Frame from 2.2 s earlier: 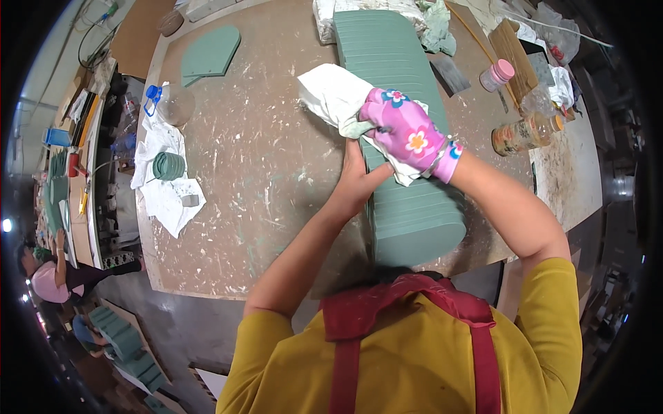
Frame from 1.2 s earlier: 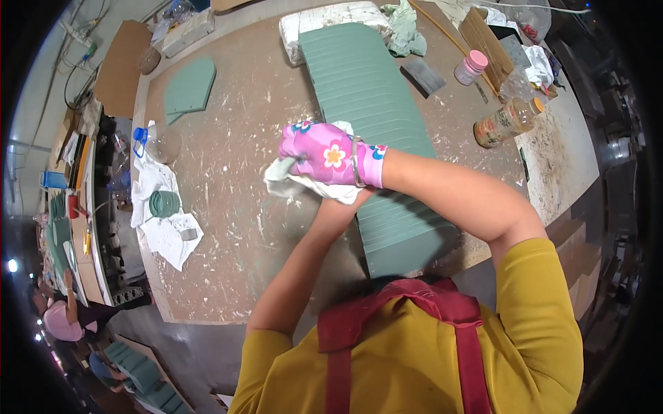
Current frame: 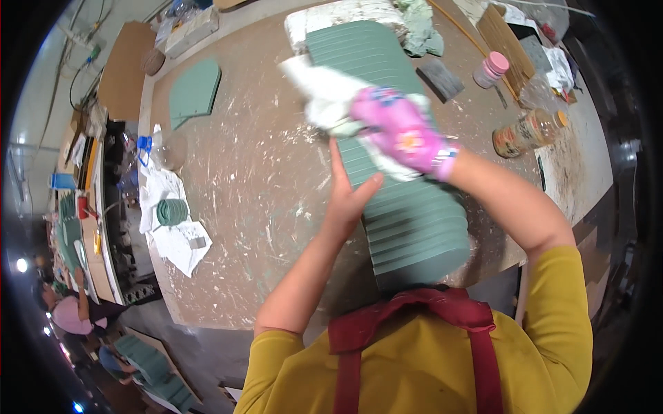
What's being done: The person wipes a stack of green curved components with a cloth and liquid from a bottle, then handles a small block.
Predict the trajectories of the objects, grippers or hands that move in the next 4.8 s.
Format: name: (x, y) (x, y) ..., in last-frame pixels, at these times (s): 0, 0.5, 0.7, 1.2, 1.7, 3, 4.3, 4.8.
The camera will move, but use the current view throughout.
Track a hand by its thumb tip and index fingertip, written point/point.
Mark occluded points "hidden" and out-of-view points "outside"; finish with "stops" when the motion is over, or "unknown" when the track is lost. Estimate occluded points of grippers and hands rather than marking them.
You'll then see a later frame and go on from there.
white wiping cloth: (340, 103) (389, 67) (310, 90) (306, 97) (300, 125) (451, 76) (380, 37) (360, 17)
left hand: (379, 179)/(341, 140) (365, 140)/(329, 113) (367, 143)/(334, 111) (368, 144)/(337, 109) (362, 146)/(350, 126) (305, 100)/(302, 114) (348, 79)/(317, 64) (333, 61)/(317, 53)
right hand: (365, 133)/(354, 114) (402, 75)/(397, 67) (331, 103)/(321, 91) (320, 99)/(311, 88) (284, 107)/(278, 92) (451, 60)/(438, 57) (380, 39)/(370, 31) outside

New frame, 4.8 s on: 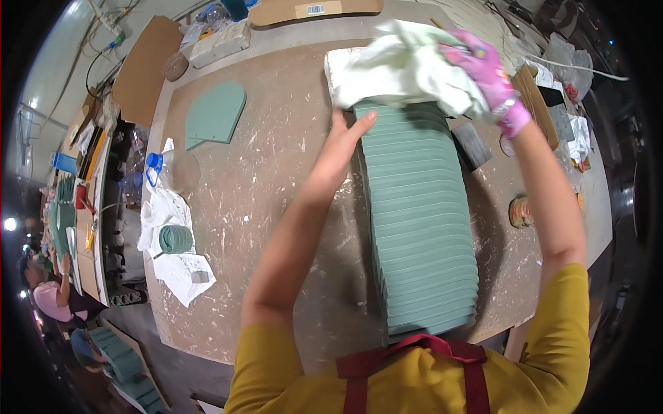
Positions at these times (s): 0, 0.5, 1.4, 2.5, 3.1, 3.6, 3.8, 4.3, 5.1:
white wiping cloth: (414, 70) (332, 87) (393, 92) (397, 81) (349, 109) (451, 132) (459, 133) (432, 116) (444, 119)
left hand: (379, 115)/(359, 97) (375, 114)/(359, 101) (375, 115)/(360, 99) (370, 113)/(360, 98) (337, 112)/(355, 109) (346, 105)/(370, 107) (357, 100)/(359, 95) (378, 112)/(352, 94) (376, 110)/(354, 95)
right hand: (437, 50)/(430, 39) (345, 93)/(333, 81) (381, 80)/(374, 67) (394, 99)/(390, 80) (360, 125)/(356, 97) (443, 120)/(435, 110) (465, 128)/(458, 118) (434, 111)/(430, 99) (439, 108)/(439, 94)

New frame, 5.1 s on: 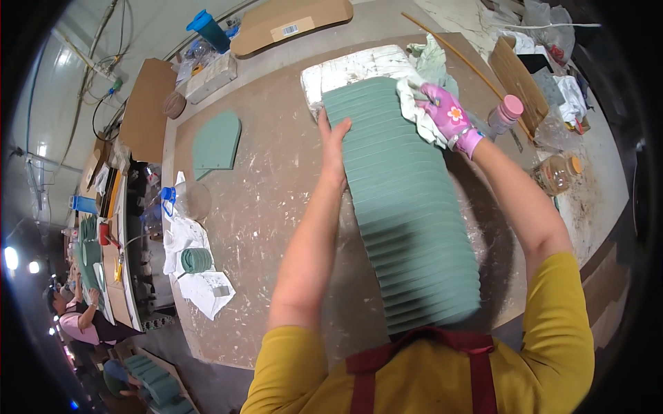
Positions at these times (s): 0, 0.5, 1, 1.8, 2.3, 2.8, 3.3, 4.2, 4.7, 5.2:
white wiping cloth: (418, 112) (523, 258) (505, 290) (538, 258) (574, 194) (553, 231) (539, 249) (556, 248) (542, 251) (543, 248)
plastic bottle with orange cap: (554, 175) (554, 175) (554, 175) (554, 175) (557, 173) (552, 208) (539, 247) (545, 256) (543, 243) (531, 237)
left hand: (347, 120)/(329, 109) (371, 120)/(341, 95) (525, 282)/(510, 275) (519, 211)/(509, 204) (543, 199)/(535, 148) (537, 210)/(554, 185) (514, 237)/(536, 218) (521, 245)/(542, 229) (518, 236)/(541, 217) (508, 234)/(533, 213)
right hand: (412, 103)/(409, 89) (519, 257)/(542, 229) (550, 268)/(536, 244) (555, 246)/(540, 233) (583, 197)/(575, 184) (569, 212)/(563, 196) (545, 230)/(525, 225) (540, 263)/(541, 252) (525, 269)/(525, 254) (529, 260)/(531, 239)

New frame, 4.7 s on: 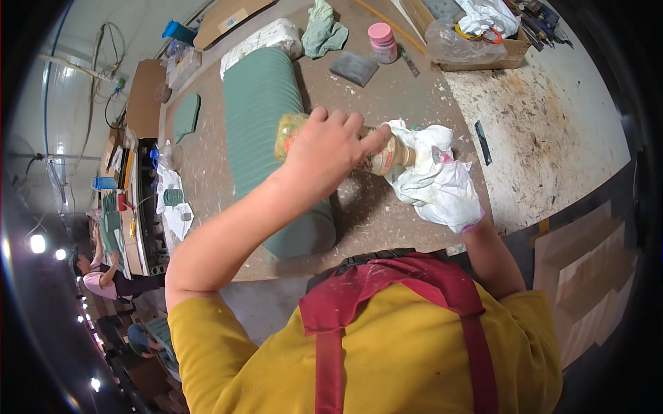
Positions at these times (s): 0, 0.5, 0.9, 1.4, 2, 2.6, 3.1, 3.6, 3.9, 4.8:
white wiping cloth: (435, 178) (435, 174) (472, 122) (453, 172) (263, 202) (268, 196) (264, 194) (258, 139) (354, 128) (279, 102)
plastic bottle with orange cap: (347, 147) (337, 143) (412, 82) (398, 67) stops
left hand: (344, 147)/(383, 127) (338, 147)/(375, 126) (411, 106)/(400, 67) (345, 89)/(318, 55) (299, 233)/(272, 206) (299, 234)/(278, 203) (303, 235)/(288, 204) (296, 236)/(271, 200) (295, 238)/(269, 202) (252, 164)/(246, 144)
right hand: (411, 197)/(403, 179) (417, 188)/(410, 162) (468, 121)/(465, 99) (464, 158)/(452, 145) (282, 228)/(251, 211) (283, 224)/(258, 202) (260, 227)/(240, 200) (254, 165)/(246, 155) (334, 114)/(335, 108) (305, 117)/(290, 105)

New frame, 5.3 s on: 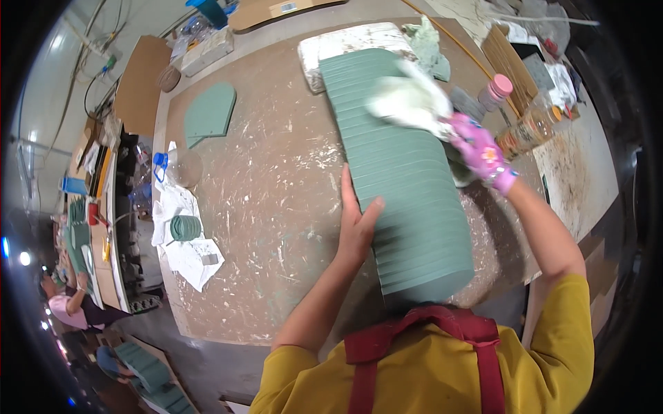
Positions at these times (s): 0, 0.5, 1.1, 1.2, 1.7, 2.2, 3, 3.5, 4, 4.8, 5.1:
white wiping cloth: (416, 106) (411, 80) (421, 83) (442, 93) (435, 97) (419, 83) (420, 60) (394, 48) (439, 121) (365, 102) (431, 113)
left hand: (379, 201)/(348, 167) (358, 191)/(331, 160) (316, 91)/(316, 87) (339, 81)/(329, 77) stops
right hand: (442, 135)/(431, 118) (431, 106)/(425, 91) (408, 88)/(408, 86) (422, 70)/(423, 65) (419, 70)/(417, 63) (386, 55)/(385, 51) (382, 66)/(380, 59) (353, 74)/(348, 64) (421, 82)/(422, 77) (392, 144)/(383, 128) (429, 127)/(424, 118)

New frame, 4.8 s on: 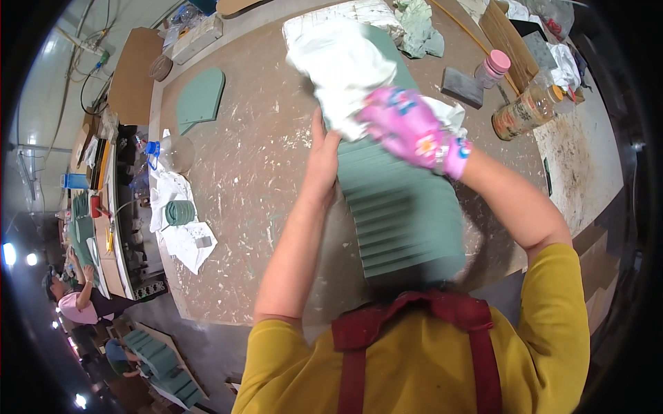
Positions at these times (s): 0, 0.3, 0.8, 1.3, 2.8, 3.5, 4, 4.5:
white wiping cloth: (347, 78) (418, 87) (418, 96) (461, 119) (495, 171) stops
left hand: (335, 115)/(328, 103) (335, 119)/(319, 103) (369, 168)/(329, 131) (366, 160)/(327, 125) (336, 125)/(323, 129) (273, 236)/(274, 232) (218, 270)/(214, 263) (214, 244)/(204, 228)
right hand: (375, 120)/(366, 104) (415, 102)/(411, 92) (386, 115)/(384, 100) (472, 116)/(473, 108) (428, 259)/(463, 205) (429, 246)/(452, 195) (398, 294)/(388, 260) (317, 316)/(303, 299)

